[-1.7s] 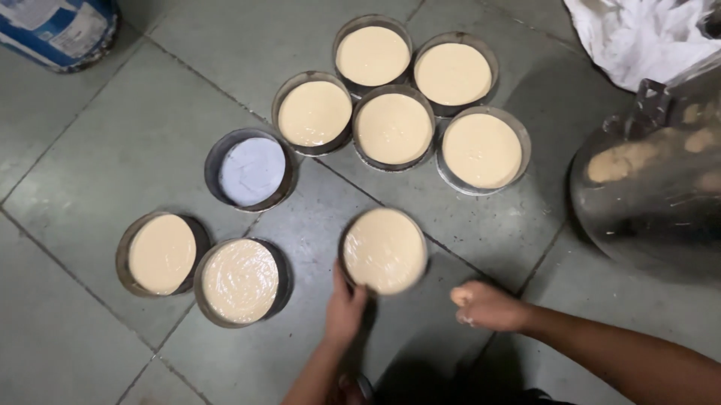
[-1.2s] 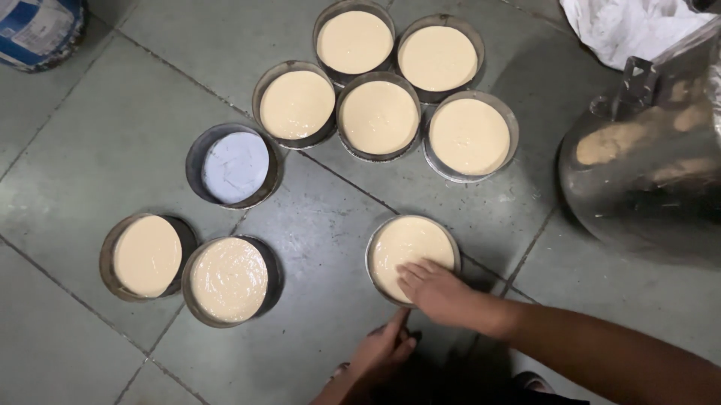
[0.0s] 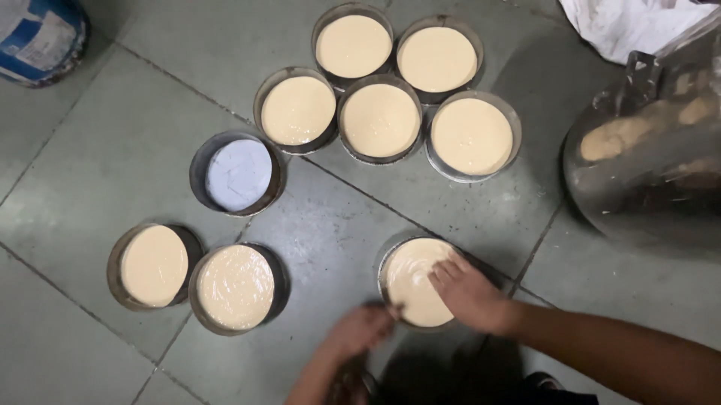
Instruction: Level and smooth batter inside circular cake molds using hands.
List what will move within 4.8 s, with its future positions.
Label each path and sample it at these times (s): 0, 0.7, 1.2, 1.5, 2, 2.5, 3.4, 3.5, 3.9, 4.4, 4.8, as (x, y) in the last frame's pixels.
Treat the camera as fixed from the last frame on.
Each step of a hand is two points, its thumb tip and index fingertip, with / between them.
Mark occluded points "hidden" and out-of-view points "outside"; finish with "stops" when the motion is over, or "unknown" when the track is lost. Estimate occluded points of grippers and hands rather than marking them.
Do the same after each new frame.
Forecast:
left hand: (397, 314)/(395, 321) (408, 320)/(404, 335) (385, 277)/(373, 280) (405, 314)/(401, 321) (386, 273)/(376, 277) (416, 322)/(415, 339) (408, 312)/(402, 333) (399, 299)/(392, 314) (388, 290)/(381, 292) (392, 289)/(389, 303) (392, 299)/(391, 311)
right hand: (441, 291)/(427, 268) (424, 297)/(407, 276) (425, 283)/(405, 260) (432, 305)/(414, 283) (425, 301)/(406, 279) (430, 287)/(410, 265) (432, 282)/(413, 259) (443, 283)/(427, 260) (440, 281)/(424, 258) (439, 284)/(421, 263) (438, 279)/(420, 257)

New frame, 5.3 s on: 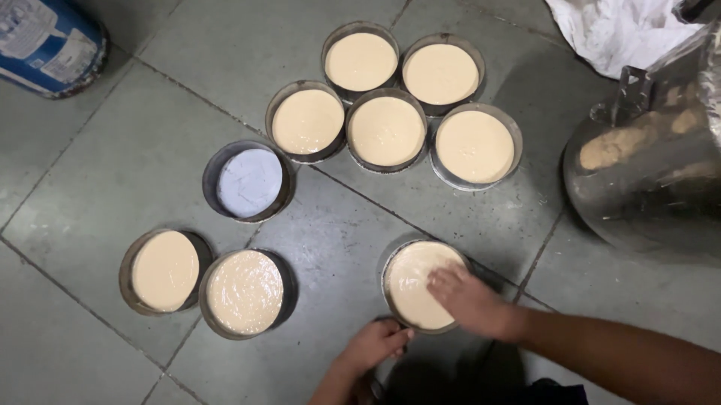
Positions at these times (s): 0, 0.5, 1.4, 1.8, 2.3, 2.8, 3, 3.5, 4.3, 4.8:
left hand: (412, 336)/(404, 346) (408, 345)/(402, 348) (407, 342)/(407, 345) (408, 343)/(407, 347) (392, 287)/(382, 292) (416, 332)/(413, 351) (433, 353)/(434, 347) (403, 346)/(408, 347) (404, 344)/(404, 349) (405, 341)/(405, 346)
right hand: (443, 302)/(426, 277) (444, 310)/(425, 289) (419, 318)/(409, 307) (435, 255)/(437, 260) (434, 297)/(439, 298) (442, 307)/(440, 304) (412, 314)/(411, 309) (422, 321)/(421, 317) (444, 292)/(441, 290) (449, 309)/(448, 305)

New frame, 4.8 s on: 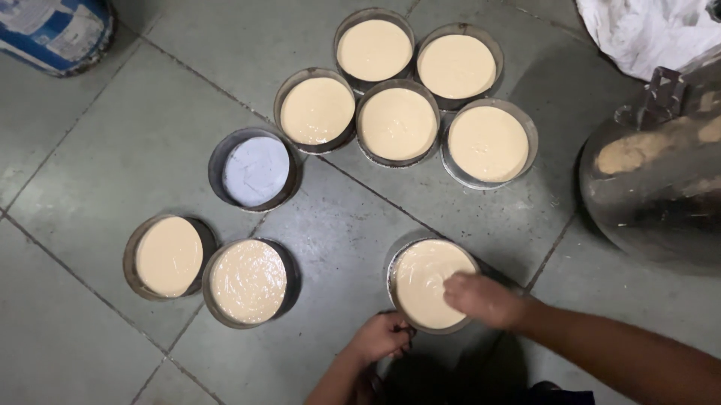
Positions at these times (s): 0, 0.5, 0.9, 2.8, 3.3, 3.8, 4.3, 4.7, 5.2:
left hand: (409, 334)/(409, 339) (409, 334)/(409, 338) (442, 360)/(433, 353) unknown
right hand: (455, 304)/(453, 299) (452, 316)/(448, 310) (439, 312)/(433, 311) outside outside (485, 282)/(485, 281) (460, 288)/(456, 291) (459, 288)/(454, 289) (468, 294)/(449, 287)

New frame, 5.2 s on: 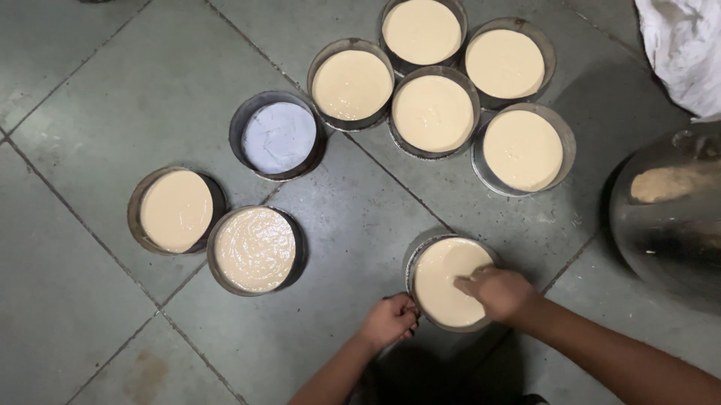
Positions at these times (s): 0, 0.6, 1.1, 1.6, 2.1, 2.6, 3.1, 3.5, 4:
right hand: (479, 295)/(460, 284) (485, 307)/(470, 289) (481, 305)/(467, 279) (482, 328)/(470, 302) (445, 323)/(429, 303) (472, 252)/(476, 269) (475, 287)/(466, 283) (473, 295)/(465, 290) (471, 293)/(462, 287)

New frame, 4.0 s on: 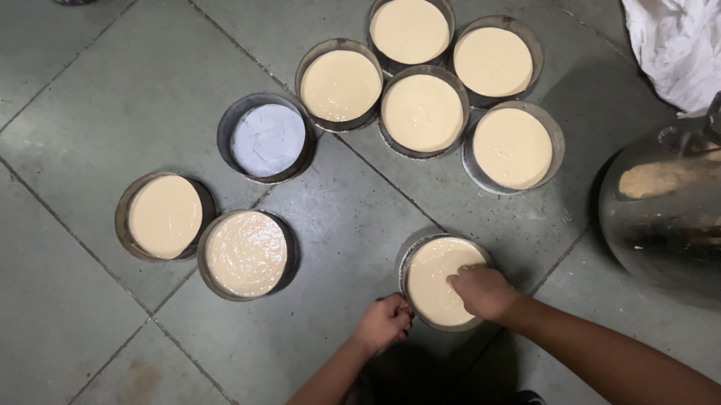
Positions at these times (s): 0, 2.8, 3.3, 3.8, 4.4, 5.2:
round metal cake mold with batter: (446, 281) (170, 264) stops
round metal cake mold with batter: (422, 111) (422, 111) (416, 119) (412, 206) (421, 285) (429, 277)
left hand: (407, 314)/(409, 315) (231, 260)/(202, 250) (384, 146)/(361, 133) (384, 238)/(354, 205) (374, 277)/(370, 278) (414, 328)/(416, 335)

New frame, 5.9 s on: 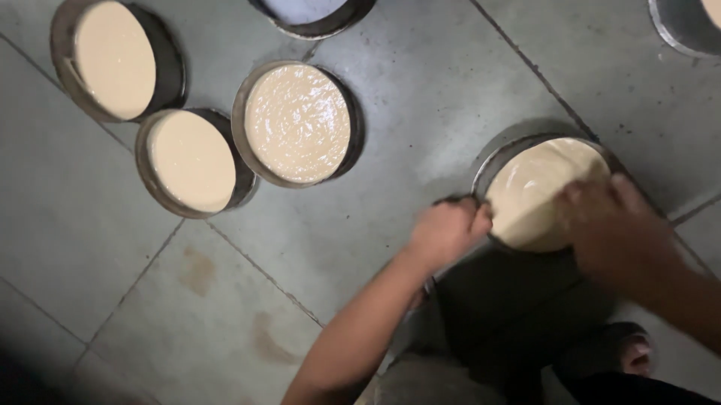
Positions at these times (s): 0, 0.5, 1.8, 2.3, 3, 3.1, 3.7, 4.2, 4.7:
round metal cake mold with batter: (546, 192) (555, 197) (564, 207) (571, 206) (578, 203) (577, 205) (565, 197) stops
left hand: (490, 212)/(474, 216) (502, 179)/(479, 192) (509, 243)/(495, 247) (513, 196)/(488, 204) (518, 224)/(500, 231) (517, 198)/(492, 207) (520, 258)/(516, 262) (507, 201)/(487, 207) (505, 223)/(482, 227)
right hand: (573, 234)/(552, 192) (557, 243)/(538, 206) (560, 262)/(536, 225) (548, 252)/(525, 217) (590, 229)/(576, 194) (565, 241)/(544, 207) (561, 236)/(538, 197) (575, 214)/(551, 172) (580, 223)/(560, 185)

